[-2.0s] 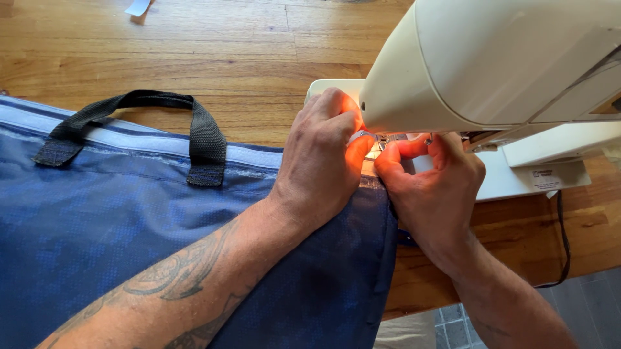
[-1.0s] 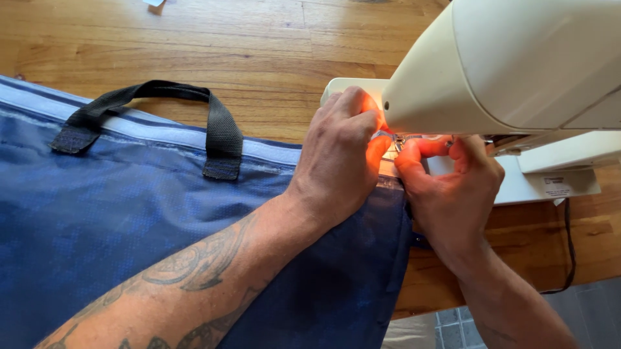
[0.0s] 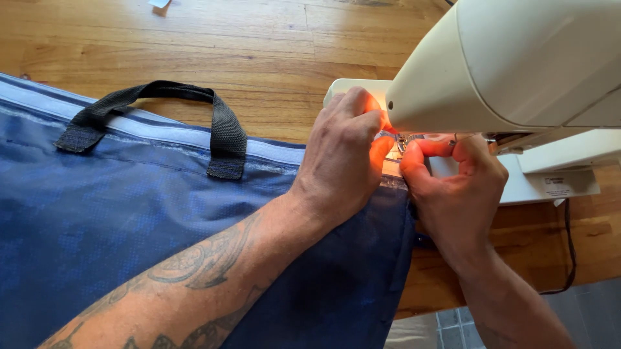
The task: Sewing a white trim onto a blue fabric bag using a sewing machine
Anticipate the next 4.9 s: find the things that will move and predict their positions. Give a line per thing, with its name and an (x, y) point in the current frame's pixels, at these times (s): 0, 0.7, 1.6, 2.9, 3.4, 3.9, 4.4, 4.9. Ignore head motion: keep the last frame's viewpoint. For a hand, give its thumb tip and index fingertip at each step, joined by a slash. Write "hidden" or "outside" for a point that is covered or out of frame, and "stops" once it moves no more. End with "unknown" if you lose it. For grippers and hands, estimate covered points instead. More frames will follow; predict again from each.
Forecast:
right hand: (420, 152)/(420, 152) (421, 150)/(427, 152) (420, 153)/(424, 157) (418, 153)/(427, 160) (414, 154)/(428, 160) (413, 155)/(427, 162) (410, 152)/(416, 158) (411, 154)/(421, 164)

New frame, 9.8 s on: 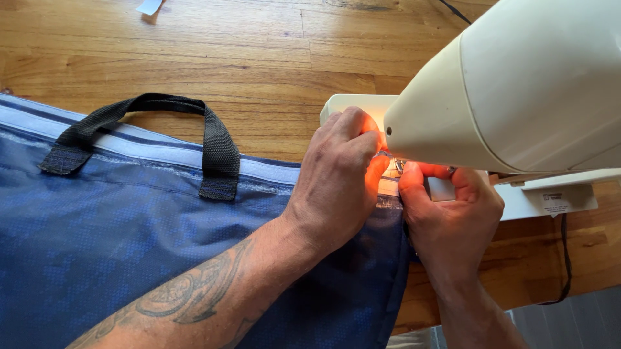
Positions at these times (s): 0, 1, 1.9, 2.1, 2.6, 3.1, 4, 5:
left hand: (380, 159)/(375, 157) (378, 158)/(372, 158) (389, 153)/(369, 158) (391, 154)/(373, 163) (389, 158)/(396, 145) (349, 149)/(351, 149) (358, 128)/(353, 134) (356, 146)/(359, 148)
right hand: (416, 169)/(419, 181) (413, 169)/(421, 174) (419, 172)/(410, 156) (423, 181)/(406, 161) (433, 182)/(473, 214) (428, 166)/(468, 209) (416, 164)/(482, 209) (430, 174)/(422, 162)

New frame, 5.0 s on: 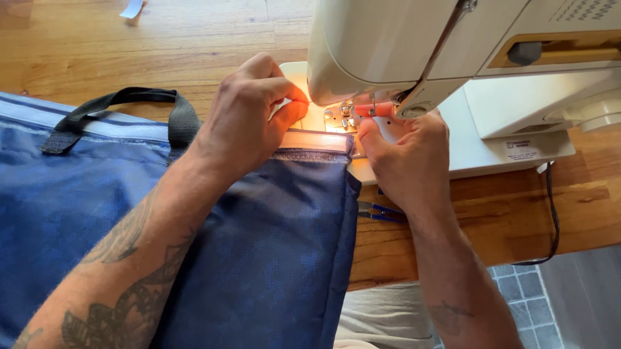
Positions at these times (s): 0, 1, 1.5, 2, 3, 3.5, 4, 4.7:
blue fabric bag with black handles and white trim: (121, 262) (121, 262) (121, 262) (121, 262) (121, 262) (121, 262) (121, 262) (95, 274)
left hand: (302, 105)/(304, 106) (336, 116)/(309, 104) (336, 115)/(310, 102) (339, 109)/(307, 129) (316, 118)/(307, 101) (324, 107)/(325, 93) (325, 112)/(313, 102) (282, 61)/(284, 62)
right hand: (369, 123)/(362, 113) (394, 75)/(395, 67) (369, 66)/(371, 42) (382, 64)/(387, 26) (341, 125)/(351, 125) (348, 107)/(361, 134) (336, 127)/(346, 121) (267, 127)/(279, 134)

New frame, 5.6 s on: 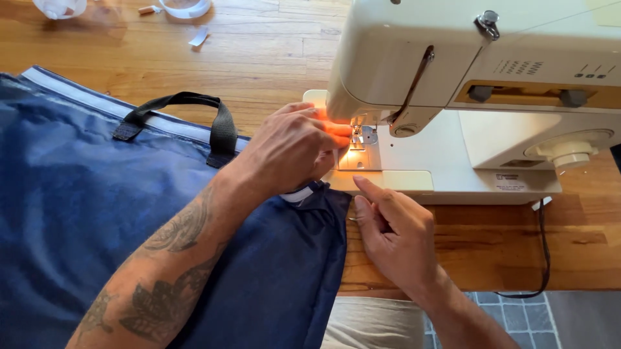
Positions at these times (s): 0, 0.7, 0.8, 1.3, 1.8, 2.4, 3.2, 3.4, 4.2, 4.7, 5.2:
blue fabric bag with black handles and white trim: (141, 233) (150, 231) (149, 234) (137, 255) (138, 254) (145, 253) (156, 250) stops
left hand: (335, 140)/(326, 158) (334, 144)/(345, 134) (333, 136)/(347, 107) (303, 156)/(304, 145) (332, 167)/(331, 167) (347, 177)/(350, 168) (340, 191)/(337, 180) (352, 181)/(340, 150) (356, 178)/(358, 156) (356, 171)/(354, 167) (359, 160)/(356, 155)
right hand: (358, 199)/(356, 178) (377, 197)/(378, 175) (375, 197)/(372, 176) (341, 201)/(349, 177) (331, 187)/(344, 169) (336, 185)/(362, 168) (343, 200)/(344, 197) (354, 192)/(351, 195) (347, 179)/(353, 172) (344, 192)/(346, 189) (354, 185)/(351, 183)

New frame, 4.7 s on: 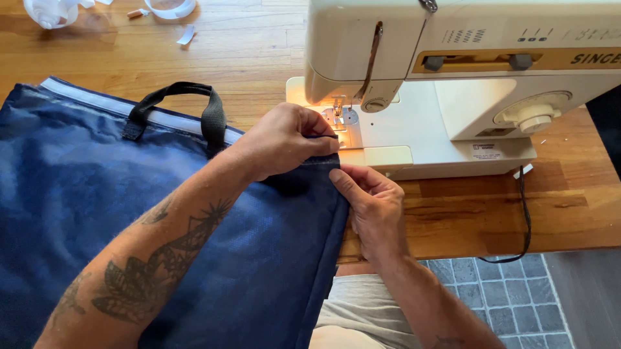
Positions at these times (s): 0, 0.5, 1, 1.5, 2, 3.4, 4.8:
blue fabric bag with black handles and white trim: (158, 231) (158, 228) (164, 225) (158, 215) (128, 211) (164, 230) (169, 209)
left hand: (339, 149)/(338, 145) (342, 138)/(340, 134) (339, 139)/(335, 140) (306, 171)/(301, 171) (281, 200)/(272, 205) (331, 130)/(328, 120) (323, 146)/(328, 123)
right hand: (329, 169)/(333, 167) (337, 161)/(335, 161) (331, 208)/(347, 183) (339, 211)/(343, 199) (283, 255)/(307, 239) (334, 144)/(350, 138) (324, 170)/(333, 138)

